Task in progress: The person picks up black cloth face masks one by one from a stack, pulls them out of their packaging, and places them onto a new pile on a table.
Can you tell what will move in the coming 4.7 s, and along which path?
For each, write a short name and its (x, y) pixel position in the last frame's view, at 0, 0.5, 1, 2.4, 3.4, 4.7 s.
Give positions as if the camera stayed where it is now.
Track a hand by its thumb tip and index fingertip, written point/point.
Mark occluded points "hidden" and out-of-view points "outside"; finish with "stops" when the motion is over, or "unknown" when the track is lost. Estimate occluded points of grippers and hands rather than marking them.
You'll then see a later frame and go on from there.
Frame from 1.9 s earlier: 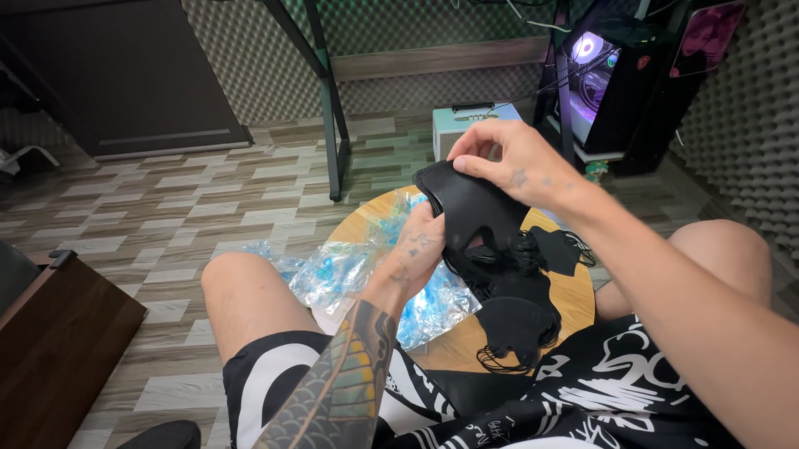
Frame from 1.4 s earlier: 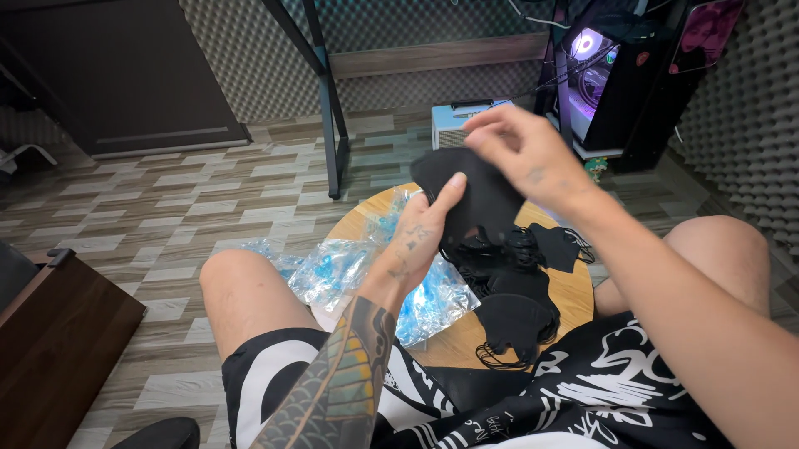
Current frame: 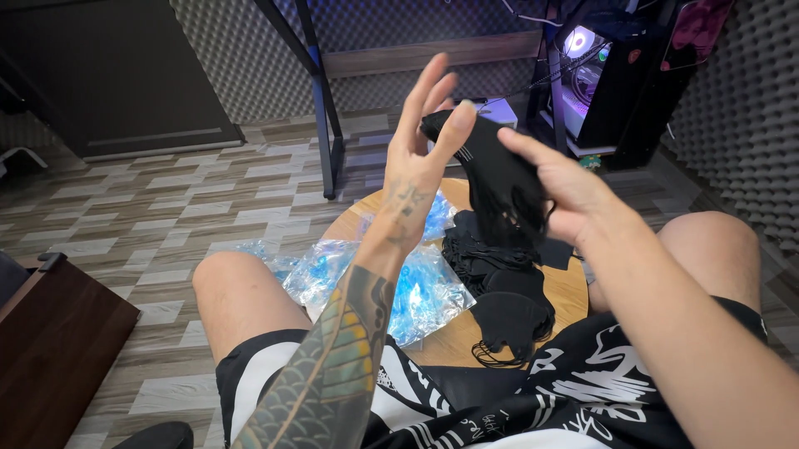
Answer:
stack of black face masks: (494, 175) (478, 183) (475, 173) (501, 235) (507, 220) (506, 186)
clear plastic bag: hidden hidden hidden (422, 285) (433, 185) (450, 180)
left hand: (467, 112)/(450, 63) (438, 98)/(461, 84) (460, 108)/(458, 97) (409, 271)/(410, 259) (412, 171)/(387, 164) (486, 128)/(475, 113)
right hand: (500, 135)/(485, 155) (481, 140)/(477, 154) (470, 134)/(467, 144) (490, 212)/(502, 212) (491, 199)/(485, 189) (502, 159)/(487, 153)

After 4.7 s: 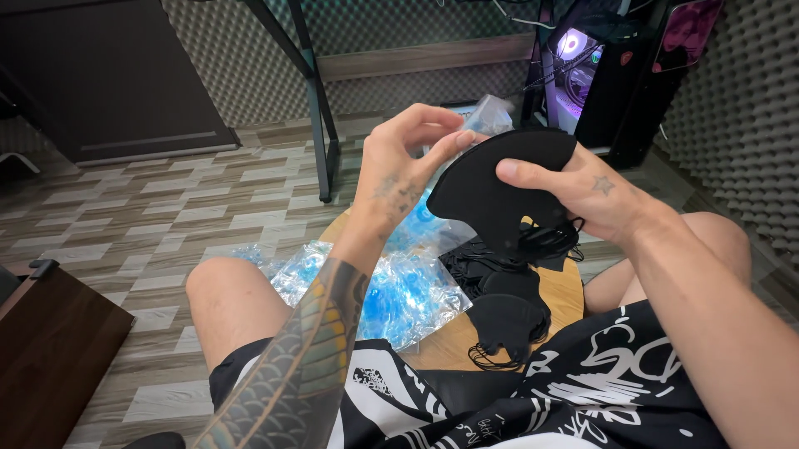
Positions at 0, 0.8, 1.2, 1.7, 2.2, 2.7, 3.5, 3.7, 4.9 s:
stack of black face masks: (499, 193) (495, 193) (498, 215) (521, 221) (513, 179) (532, 156) (544, 129) (547, 127) (501, 157)
clear plastic bag: (443, 187) (438, 191) (439, 207) (433, 216) (459, 217) (462, 205) (457, 213) (458, 216) (458, 227)
left hand: (479, 136)/(468, 120) (436, 128)/(431, 137) (414, 145)/(411, 154) (411, 146)/(406, 151) (465, 134)/(454, 145) (441, 142)/(451, 138) (451, 150)/(465, 165) (458, 148)/(471, 168) (468, 183)/(462, 156)
right hand: (495, 167)/(480, 161) (491, 168)/(485, 160) (476, 190)/(473, 185) (499, 208)/(493, 214) (509, 156)/(488, 152) (535, 129)/(530, 132) (527, 104)/(527, 115) (522, 114)/(524, 129) (499, 161)/(487, 160)

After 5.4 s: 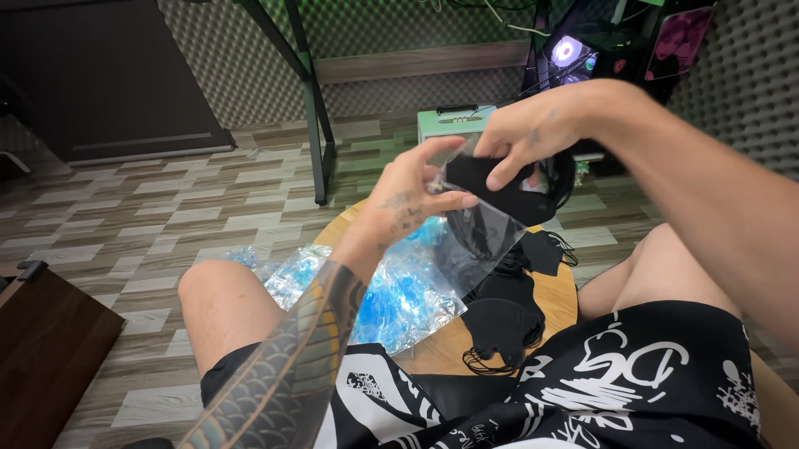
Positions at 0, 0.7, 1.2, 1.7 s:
stack of black face masks: (494, 195) (509, 184) (479, 210) (479, 236)
left hand: (478, 199)/(467, 141) (458, 172)/(451, 134) (457, 176)/(449, 148) (480, 192)/(462, 193)
right hand: (486, 187)/(518, 175) (509, 172)/(491, 161) (475, 179)/(487, 173) (467, 196)/(459, 198)

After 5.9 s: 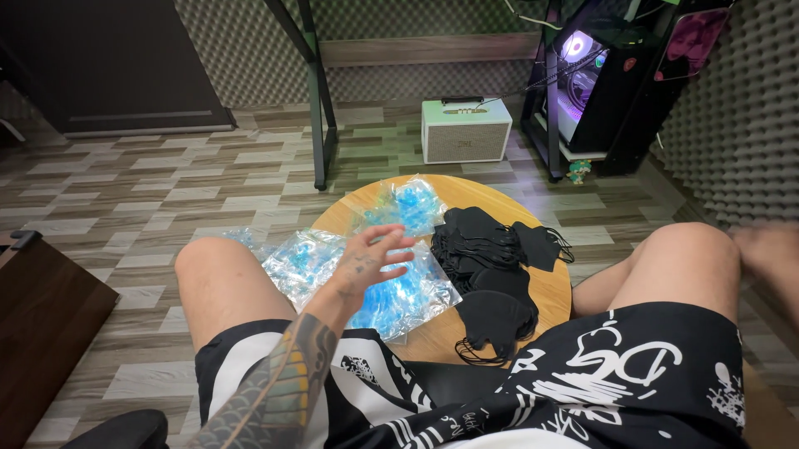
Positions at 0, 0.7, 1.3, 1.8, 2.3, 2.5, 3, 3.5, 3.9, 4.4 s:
black cloth face mask: (492, 317) (489, 315) (506, 276) (487, 234) (449, 214) (447, 209) (444, 214) (445, 223) hidden hidden
black cloth face mask: hidden hidden hidden (500, 305) (500, 305) (500, 305) (494, 306) (521, 158) (454, 227) (453, 223)
left hand: (404, 231)/(404, 229) (374, 252)/(378, 249) (409, 254)/(412, 251) (478, 221)/(466, 225) (446, 200)/(445, 201) (444, 192)/(441, 193) (444, 200)/(441, 206) (434, 202)/(430, 211) (425, 195)/(457, 225) (447, 203)/(455, 217)

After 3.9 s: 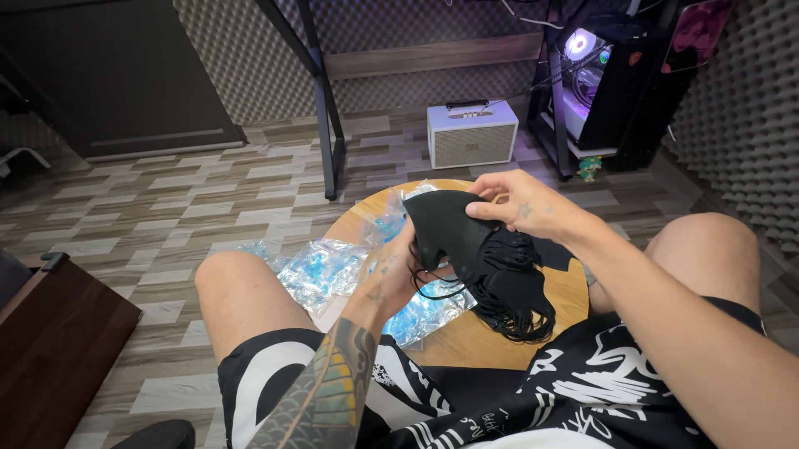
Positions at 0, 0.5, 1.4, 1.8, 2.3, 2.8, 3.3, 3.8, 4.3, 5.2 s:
black cloth face mask: (449, 227) (448, 223) (443, 233) (441, 231) (439, 227) (432, 229) hidden hidden hidden hidden
black cloth face mask: (514, 292) (514, 292) (514, 292) (504, 305) (504, 329) (515, 201) (458, 221) (457, 223) (432, 226) (434, 223)
left hand: (422, 198)/(457, 227) (444, 205)/(454, 219) (452, 221)/(433, 226) (445, 219)/(433, 222) (447, 213)/(436, 219) (437, 214)/(432, 217) (465, 203)/(468, 210) (463, 193)/(460, 207) (430, 202)/(430, 212) (432, 198)/(428, 206)
right hand: (470, 213)/(468, 206) (462, 210)/(457, 192) (514, 304)/(522, 286) (499, 322)/(510, 307) (520, 322)/(525, 298) (546, 191)/(544, 186) (476, 203)/(478, 185) (469, 205)/(464, 191) (513, 289)/(515, 283) (506, 309)/(513, 292)

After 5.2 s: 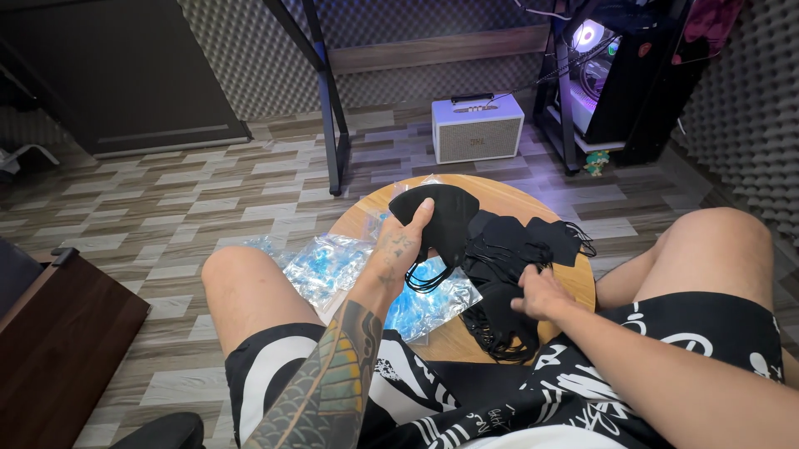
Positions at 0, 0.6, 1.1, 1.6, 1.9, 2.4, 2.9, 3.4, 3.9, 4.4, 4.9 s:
black cloth face mask: hidden (527, 265) (527, 273) (522, 281) (518, 289) (517, 176) (460, 207) (461, 209) (448, 205) (443, 207) (442, 210)
left hand: (437, 193)/(433, 201) (435, 195)/(429, 203) (436, 195)/(433, 204) (440, 197)/(434, 209) (437, 198)/(432, 210) (440, 198)/(436, 208) (439, 179)/(458, 194) (461, 156)/(461, 176) (439, 188)/(428, 198) (441, 182)/(428, 193) (435, 185)/(424, 196)
right hand: (512, 305)/(518, 288) (511, 318)/(516, 314) (509, 305)/(520, 287) (524, 303)/(523, 265) (530, 307)/(535, 290) (540, 163)/(538, 154) (469, 185)/(470, 177) (475, 180)/(469, 162) (520, 264)/(523, 253) (544, 310)/(541, 270) (541, 307)/(550, 288)

